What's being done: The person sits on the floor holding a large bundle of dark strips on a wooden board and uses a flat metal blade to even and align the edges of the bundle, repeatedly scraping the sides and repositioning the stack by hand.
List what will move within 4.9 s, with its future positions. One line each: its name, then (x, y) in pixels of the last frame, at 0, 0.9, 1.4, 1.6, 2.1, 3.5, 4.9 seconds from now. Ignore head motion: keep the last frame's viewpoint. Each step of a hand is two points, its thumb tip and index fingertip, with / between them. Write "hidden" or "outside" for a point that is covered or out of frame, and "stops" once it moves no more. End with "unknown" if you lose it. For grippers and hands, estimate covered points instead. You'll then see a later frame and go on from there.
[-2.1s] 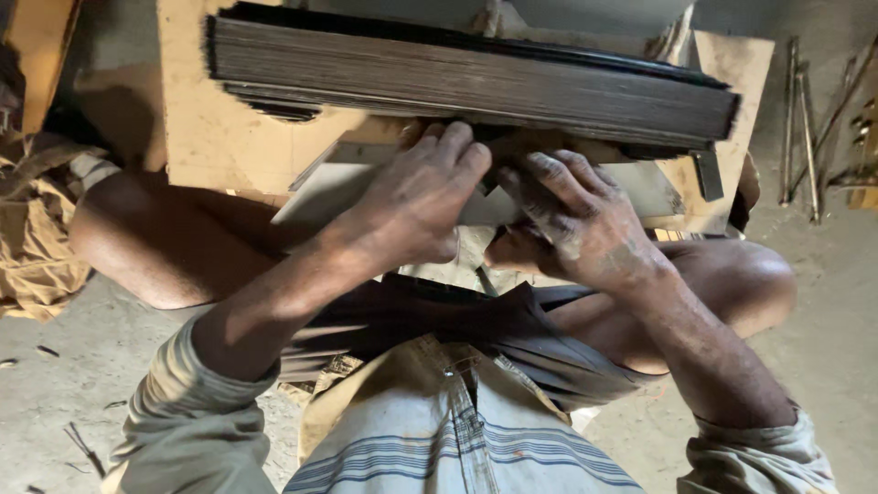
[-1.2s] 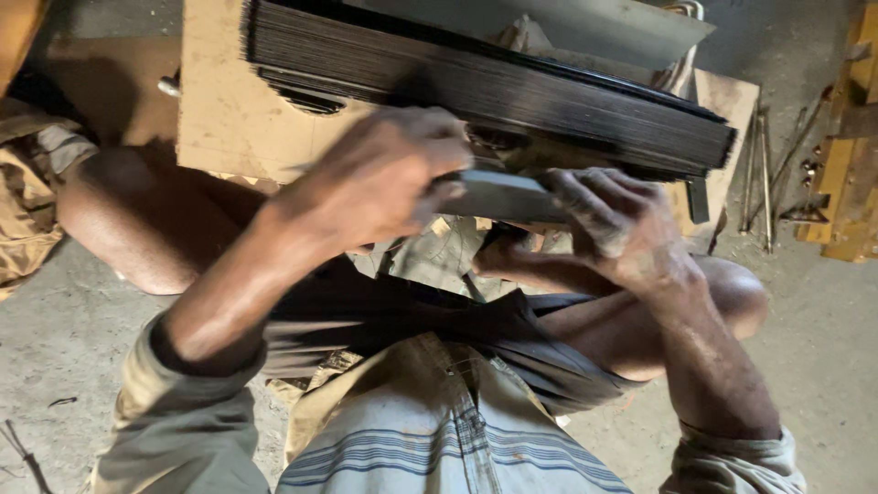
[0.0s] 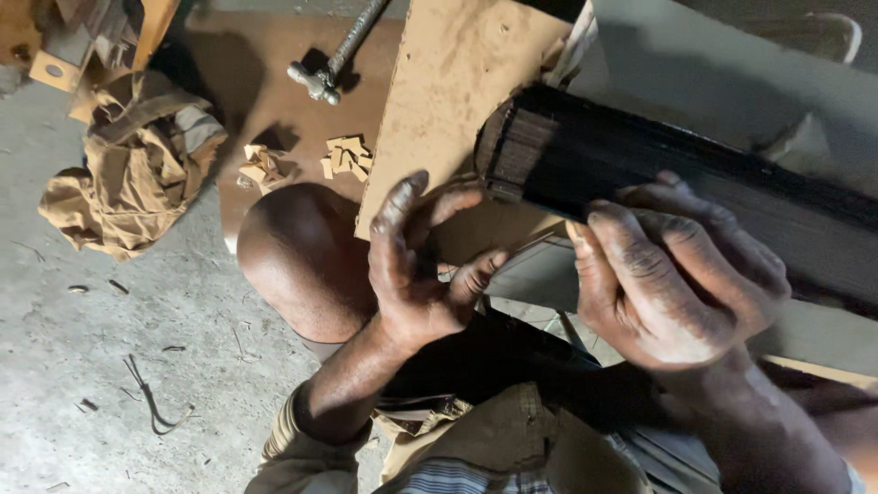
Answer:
thin grey metal strip: (658, 254) (684, 252) (633, 242) (651, 257) (676, 260) (753, 274) (779, 293)
left hand: (499, 260)/(410, 185) (487, 238)/(427, 178) (445, 204)/(422, 165) (405, 173)/(383, 173) (457, 185)/(423, 176) (701, 251)/(761, 265) (722, 263)/(756, 273)
right hand: (575, 225)/(591, 206) (557, 199)/(545, 183) (706, 287)/(775, 268) (724, 318)/(833, 300) (773, 294)/(838, 307) outside (800, 357)/(824, 337)

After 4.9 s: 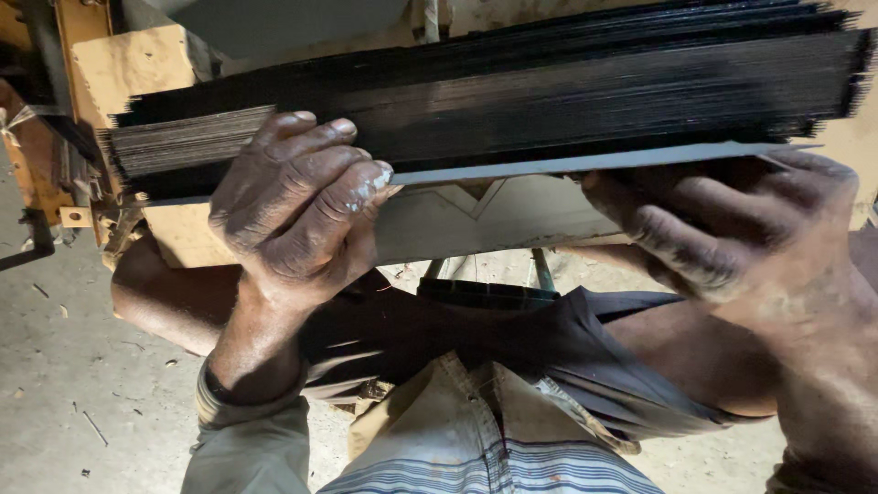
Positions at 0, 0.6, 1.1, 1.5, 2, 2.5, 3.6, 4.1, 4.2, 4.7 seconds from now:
bunch of notched metal strips: hidden hidden hidden hidden hidden (483, 214) (466, 228) (483, 234) (478, 235) (502, 224)
left hand: (384, 167)/(379, 168) (394, 173)/(384, 168) (383, 163)/(396, 155) (211, 204)/(173, 188) (240, 197)/(234, 178) (257, 196)/(238, 198) (401, 267)/(385, 208) (392, 274)/(381, 205) (385, 279)/(371, 211) (372, 256)/(353, 196)
right hand: (615, 226)/(592, 195) (570, 266)/(601, 200) unknown

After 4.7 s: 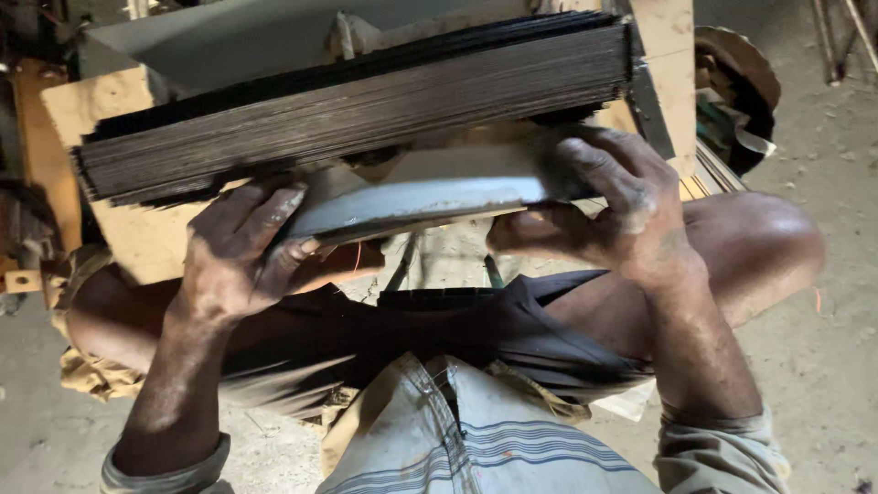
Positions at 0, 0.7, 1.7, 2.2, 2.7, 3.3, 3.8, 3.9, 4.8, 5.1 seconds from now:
bunch of notched metal strips: (418, 195) (390, 214) (385, 252) (415, 270) (416, 211) (423, 211) (411, 233) (414, 245) (347, 332) (335, 347)
bunch of long grey metal sheets: (309, 30) (309, 30) (309, 30) (309, 30) (309, 30) (398, 8) outside (447, 46) (315, 291) (300, 301)
left hand: (317, 242)/(295, 189) (309, 274)/(289, 221) (317, 289)/(310, 289) (352, 301)/(339, 267) (339, 247)/(332, 181) (339, 245)/(336, 199) (351, 258)/(353, 237) (345, 266)/(350, 250) (304, 307)/(319, 336) (293, 325)/(305, 369)
right hand: (509, 249)/(570, 158) (480, 248)/(504, 141) (459, 268)/(496, 180) (502, 259)/(514, 209) (469, 257)/(493, 145) unknown

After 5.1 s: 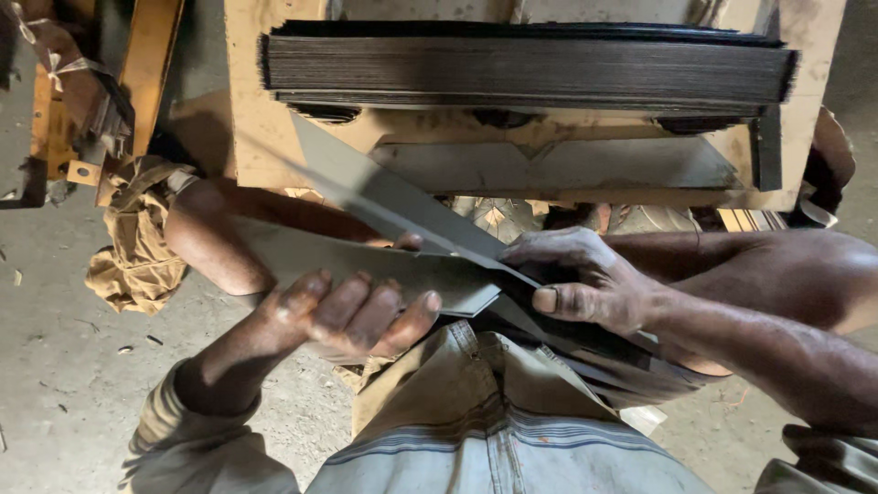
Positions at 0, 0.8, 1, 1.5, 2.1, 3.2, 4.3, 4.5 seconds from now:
bunch of notched metal strips: (439, 281) (472, 198) (504, 173) (399, 254) (493, 337) (479, 343) hidden hidden
bunch of long grey metal sheets: (432, 226) (729, 133) outside (579, 99) (497, 328) (478, 336) hidden hidden
left hand: (398, 255)/(418, 290) (378, 220)/(364, 155) (414, 207)/(418, 130) (470, 337)/(486, 340) (465, 379)/(479, 299) (463, 382)/(459, 329) (475, 169)/(475, 143) (483, 158)/(481, 124)
right hand: (549, 308)/(504, 271) (717, 220)/(710, 166) (813, 151)/(829, 70) (641, 304)/(639, 221) (533, 362)/(494, 298) (503, 355)/(480, 314) (659, 220)/(719, 172) (725, 201)/(745, 186)

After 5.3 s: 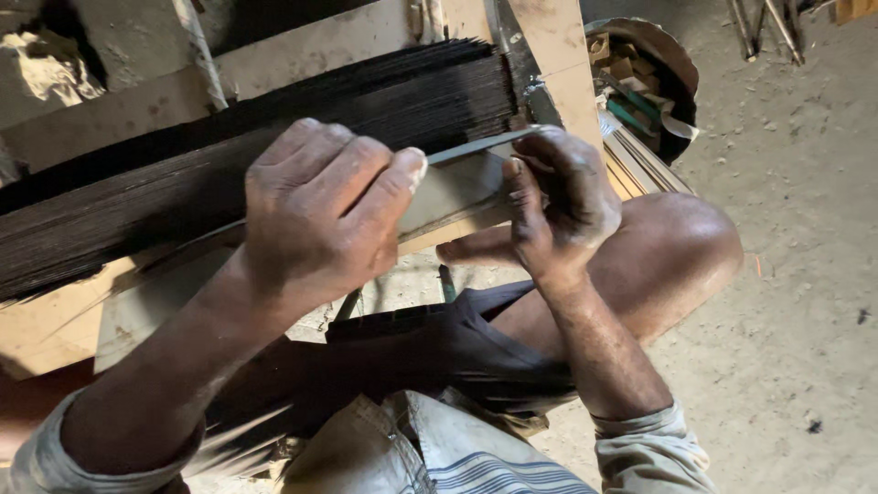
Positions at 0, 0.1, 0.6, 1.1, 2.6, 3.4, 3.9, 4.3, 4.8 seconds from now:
thin grey metal strip: (316, 196) (316, 199) (319, 205) (321, 200) (302, 195) (281, 197) hidden hidden hidden
left hand: (411, 174)/(417, 153) (419, 172)/(422, 150) (466, 180)/(453, 152) (483, 183)/(471, 153) (199, 226)/(166, 223) (197, 234)/(188, 228) (183, 250)/(177, 231) (164, 234)/(144, 231) (173, 297)/(121, 271)
right hand: (515, 156)/(539, 134) (509, 154)/(526, 135) (511, 158)/(531, 134) (512, 152)/(523, 131) (540, 145)/(522, 143) (517, 148)/(488, 149) (506, 142)/(466, 147) (350, 263)/(364, 223) (369, 277)/(340, 216)

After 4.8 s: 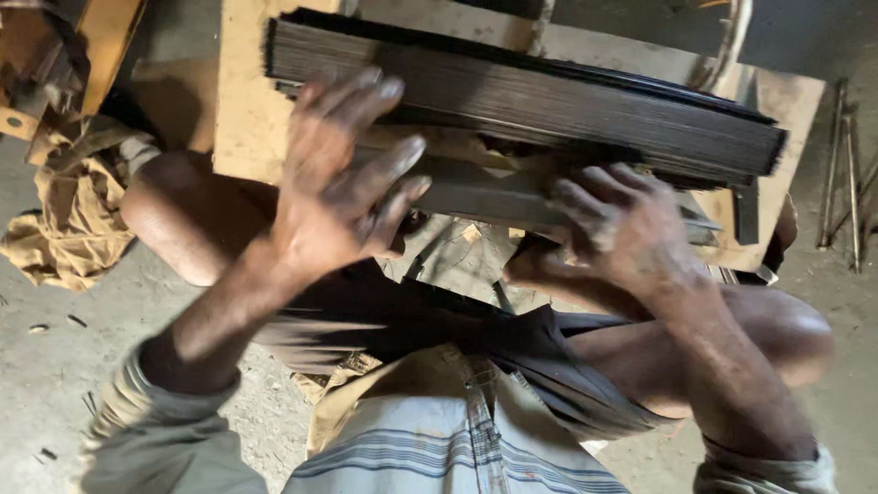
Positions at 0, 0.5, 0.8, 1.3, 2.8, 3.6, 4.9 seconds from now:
thin grey metal strip: (508, 196) (419, 177) (398, 159) (367, 107) (328, 100) (394, 118) (469, 150)
left hand: (422, 182)/(417, 141) (299, 168)/(285, 158) (318, 171)/(264, 122) (324, 174)/(179, 89) (303, 170)/(228, 92) (248, 89)/(260, 95) (268, 104)/(251, 100)
right hand: (540, 249)/(559, 190) (510, 185)/(494, 179) (361, 169)/(346, 146) (361, 116)/(346, 92) (327, 103)/(325, 92) (507, 158)/(521, 135) (540, 190)/(567, 161)

